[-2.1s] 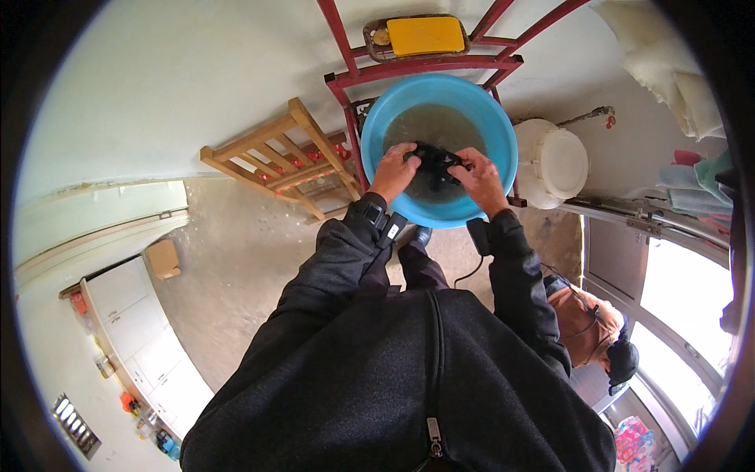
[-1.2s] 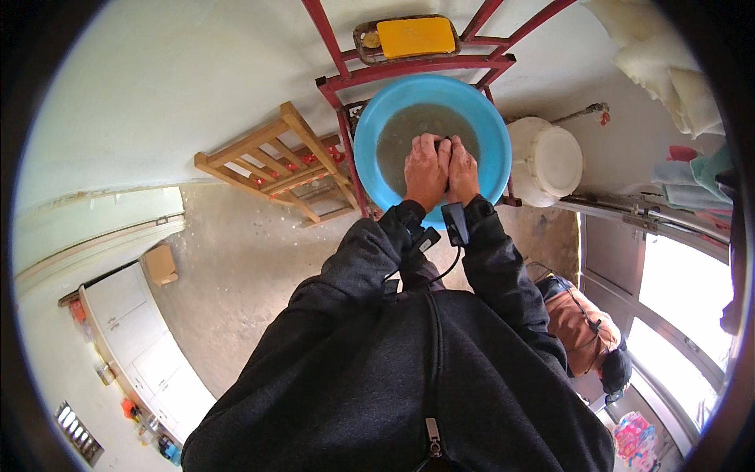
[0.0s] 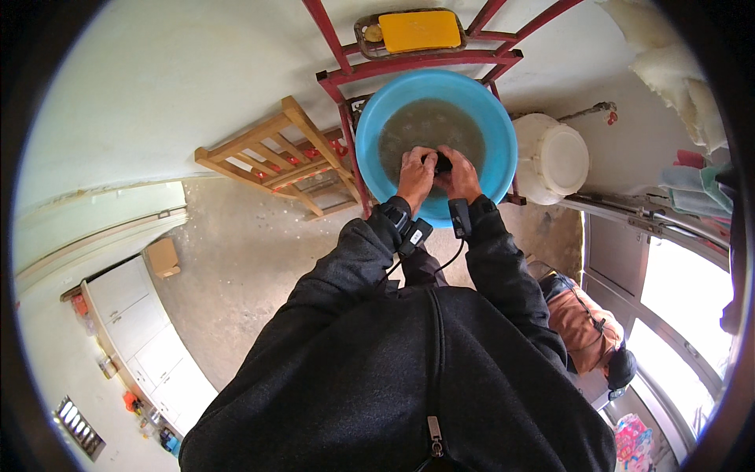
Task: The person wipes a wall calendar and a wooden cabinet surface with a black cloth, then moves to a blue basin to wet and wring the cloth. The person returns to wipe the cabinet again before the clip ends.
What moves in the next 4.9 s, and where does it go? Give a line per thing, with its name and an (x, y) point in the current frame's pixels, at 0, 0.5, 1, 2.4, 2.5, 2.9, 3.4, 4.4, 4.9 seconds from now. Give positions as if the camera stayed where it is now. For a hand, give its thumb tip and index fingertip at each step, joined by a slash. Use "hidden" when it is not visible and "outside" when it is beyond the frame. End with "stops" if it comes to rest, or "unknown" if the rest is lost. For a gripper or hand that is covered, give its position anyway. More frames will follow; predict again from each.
left hand: (432, 155)/(432, 153) (427, 140)/(431, 141) (430, 172)/(424, 155) (429, 166)/(418, 152) (435, 166)/(423, 153) (433, 145)/(429, 148) (429, 161)/(422, 149) (420, 170)/(414, 156) (423, 149)/(429, 148)
right hand: (435, 165)/(436, 149) (435, 158)/(433, 141) (445, 182)/(443, 169) (442, 174)/(451, 168) (436, 172)/(446, 167) (443, 158)/(441, 149) (447, 163)/(446, 155) (448, 171)/(450, 160) (458, 163)/(453, 153)

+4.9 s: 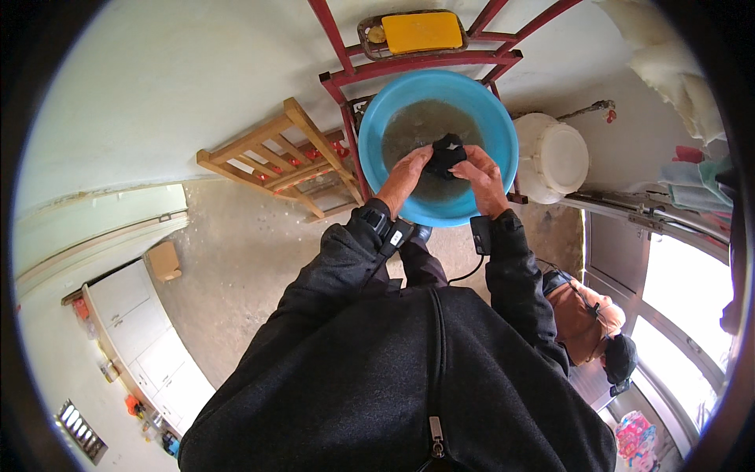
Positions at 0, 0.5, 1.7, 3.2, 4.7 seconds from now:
black cloth with star pattern: (445, 156) (461, 142) (466, 134) (440, 161) (448, 156)
left hand: (425, 149)/(431, 148) (436, 143)/(443, 143) (447, 145)/(440, 143) (433, 135)/(455, 146) (446, 165)/(445, 143)
right hand: (460, 163)/(455, 152) (488, 143)/(481, 129) (487, 139)/(492, 119) (452, 180)/(448, 163) (450, 168)/(452, 152)

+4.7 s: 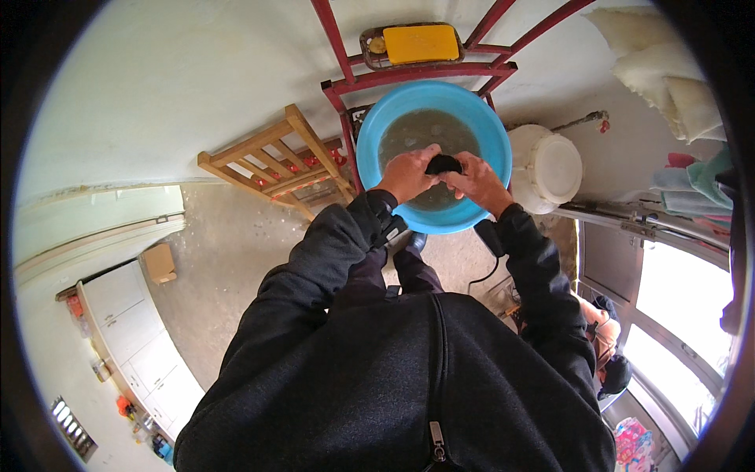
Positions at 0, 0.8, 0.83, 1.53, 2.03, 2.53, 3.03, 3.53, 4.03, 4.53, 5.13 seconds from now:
black cloth with star pattern: (444, 165) (444, 173) (445, 172) (437, 157) (440, 169) (445, 175) (446, 176) (444, 175) (441, 182) (441, 182) (404, 142)
left hand: (441, 174)/(440, 152) (435, 176)/(437, 158) (434, 174)/(437, 156) (440, 177)/(435, 172) (435, 174)/(437, 157) (432, 170)/(447, 150) (436, 164)/(447, 153) (432, 164)/(443, 154) (432, 170)/(440, 160) (434, 171)/(442, 157) (425, 164)/(412, 162)
right hand: (445, 176)/(447, 161) (439, 179)/(452, 169) (438, 180)/(451, 170) (445, 173)/(447, 132) (443, 165)/(447, 156) (428, 191)/(431, 188) (428, 192)/(447, 194) (427, 192)/(439, 196) (426, 197)/(444, 200) (427, 209)/(431, 207) (476, 170)/(467, 138)

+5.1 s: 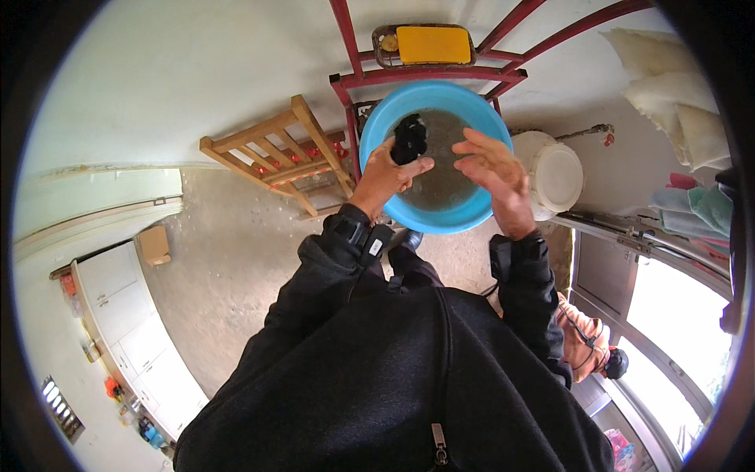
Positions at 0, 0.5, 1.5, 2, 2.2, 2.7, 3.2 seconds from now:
black cloth with star pattern: (408, 140) (415, 163) (408, 167) (394, 220) (338, 237) (268, 267) (193, 302)
left hand: (428, 164)/(414, 161) (417, 163)/(425, 171) (374, 160)/(389, 156) (310, 189)/(332, 180) (277, 226)/(293, 211) (249, 273)/(258, 254) (185, 306)/(194, 304)
right hand: (478, 174)/(472, 141) (434, 172)/(435, 156) (462, 172)/(459, 164) (470, 186)/(463, 180) (408, 216)/(402, 207) (285, 230)/(269, 238) (187, 279)/(185, 284)

